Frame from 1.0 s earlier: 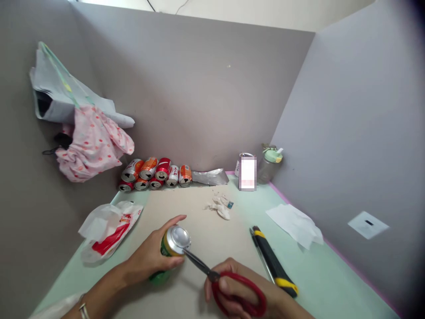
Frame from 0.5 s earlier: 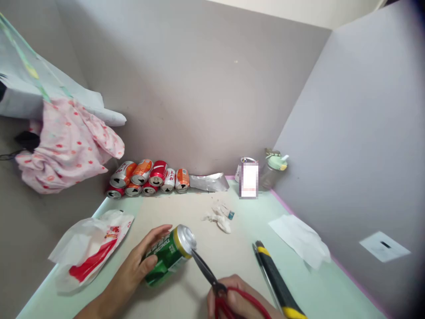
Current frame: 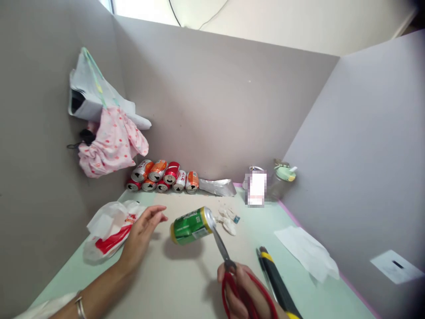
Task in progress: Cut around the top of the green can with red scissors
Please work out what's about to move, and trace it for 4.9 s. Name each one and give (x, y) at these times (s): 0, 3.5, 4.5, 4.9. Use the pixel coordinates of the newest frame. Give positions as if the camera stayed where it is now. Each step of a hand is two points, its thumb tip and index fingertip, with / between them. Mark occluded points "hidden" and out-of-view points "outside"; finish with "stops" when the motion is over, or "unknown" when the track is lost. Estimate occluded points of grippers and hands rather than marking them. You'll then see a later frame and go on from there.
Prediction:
green beer can: (192, 226) (221, 218) (195, 225) (191, 227)
red-handled scissors: (235, 276) (258, 278) (240, 274) (234, 273)
left hand: (160, 210)/(164, 208) (234, 189)/(225, 181) (180, 207)/(188, 215) (186, 218)/(192, 224)
right hand: (239, 260)/(219, 276) (253, 261)/(235, 273) unknown

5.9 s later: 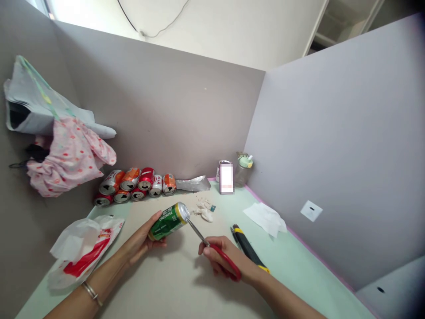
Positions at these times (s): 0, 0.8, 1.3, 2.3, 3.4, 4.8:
green beer can: (169, 222) (174, 227) (173, 228) (175, 228) (167, 221) (172, 222)
red-handled scissors: (214, 249) (218, 255) (215, 255) (217, 256) (220, 256) (217, 254)
left hand: (165, 215)/(169, 221) (172, 217)/(175, 216) (170, 215)/(171, 219) (171, 217)/(171, 221) (168, 222)/(162, 210) (167, 212)/(168, 215)
right hand: (202, 248)/(203, 259) (205, 253)/(204, 262) (207, 257)/(199, 258) (204, 250)/(207, 263) (206, 251)/(205, 272) (206, 253)/(205, 264)

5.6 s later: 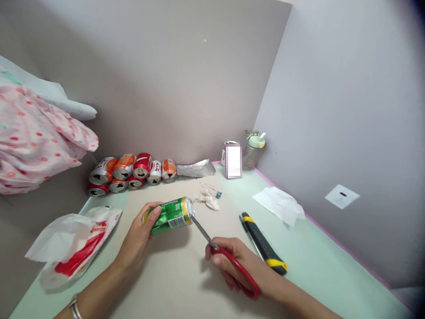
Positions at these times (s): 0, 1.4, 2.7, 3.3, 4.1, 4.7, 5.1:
red-handled scissors: (226, 257) (223, 253) (227, 250) (229, 251) (228, 250) (223, 242) (222, 247)
left hand: (161, 204)/(165, 208) (163, 206)/(164, 206) (175, 219)/(169, 209) (176, 219)/(166, 208) (174, 216)/(170, 212) (172, 219)/(173, 216) (166, 208)/(167, 213)
right hand: (210, 256)/(211, 267) (207, 254)/(212, 264) (213, 248)/(212, 256) (214, 246)/(215, 259) (211, 252)/(217, 255) (215, 240)/(219, 232) (207, 258)/(215, 253)

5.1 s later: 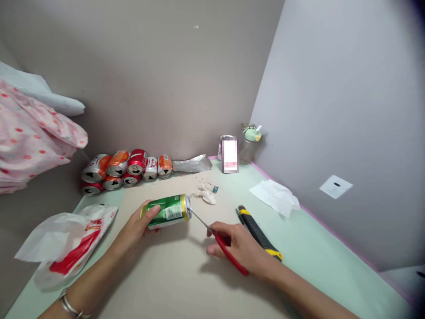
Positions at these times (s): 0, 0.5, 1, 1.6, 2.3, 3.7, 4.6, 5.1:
green beer can: (166, 212) (157, 200) (165, 206) (169, 206) (171, 205) (164, 205) (172, 207) (167, 208)
left hand: (161, 203)/(163, 209) (150, 198)/(153, 196) (152, 196)/(163, 199) (164, 205)/(165, 199) (155, 199)/(166, 198) (154, 200)/(159, 193) (166, 212)/(164, 198) (157, 202)/(169, 205)
right hand: (204, 251)/(212, 246) (207, 248)/(206, 247) (203, 247)/(205, 240) (204, 239)/(208, 231) (203, 238)/(206, 232) (210, 242)/(203, 254) (204, 244)/(207, 237) (211, 243)/(211, 228)

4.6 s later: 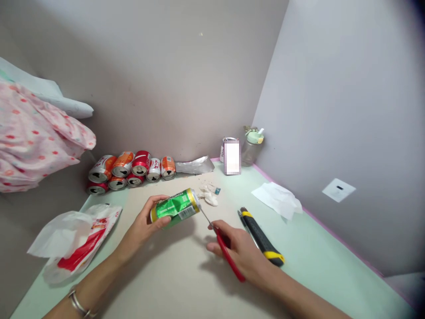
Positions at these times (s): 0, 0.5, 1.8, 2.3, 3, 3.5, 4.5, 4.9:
green beer can: (175, 207) (170, 208) (161, 204) (157, 202) (162, 208) stops
left hand: (170, 212)/(167, 199) (161, 202)/(172, 206) (146, 195)/(154, 196) (143, 196)/(147, 193) (153, 198)/(159, 199) stops
right hand: (207, 244)/(210, 238) (213, 243)/(213, 229) (212, 240)/(211, 245) (213, 239)/(216, 247) (212, 250)/(214, 247) (213, 247)/(209, 249) (210, 248)/(214, 249) (212, 247)/(214, 249)

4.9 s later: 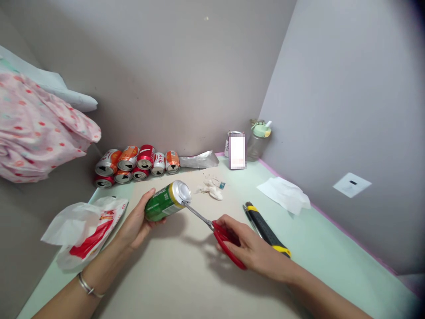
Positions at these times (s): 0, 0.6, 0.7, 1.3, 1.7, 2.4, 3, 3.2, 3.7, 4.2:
red-handled scissors: (218, 233) (219, 232) (219, 231) (222, 232) (223, 229) (224, 225) (223, 225) (219, 227) (215, 237) (215, 237)
right hand: (218, 239)/(219, 241) (218, 234)/(218, 238) (219, 234)/(219, 239) (218, 229)/(216, 236) (220, 227)/(218, 233) (218, 224)/(221, 234) (218, 225)/(219, 234) (217, 230)/(220, 235) (214, 249)/(217, 240) (217, 245)/(216, 243)

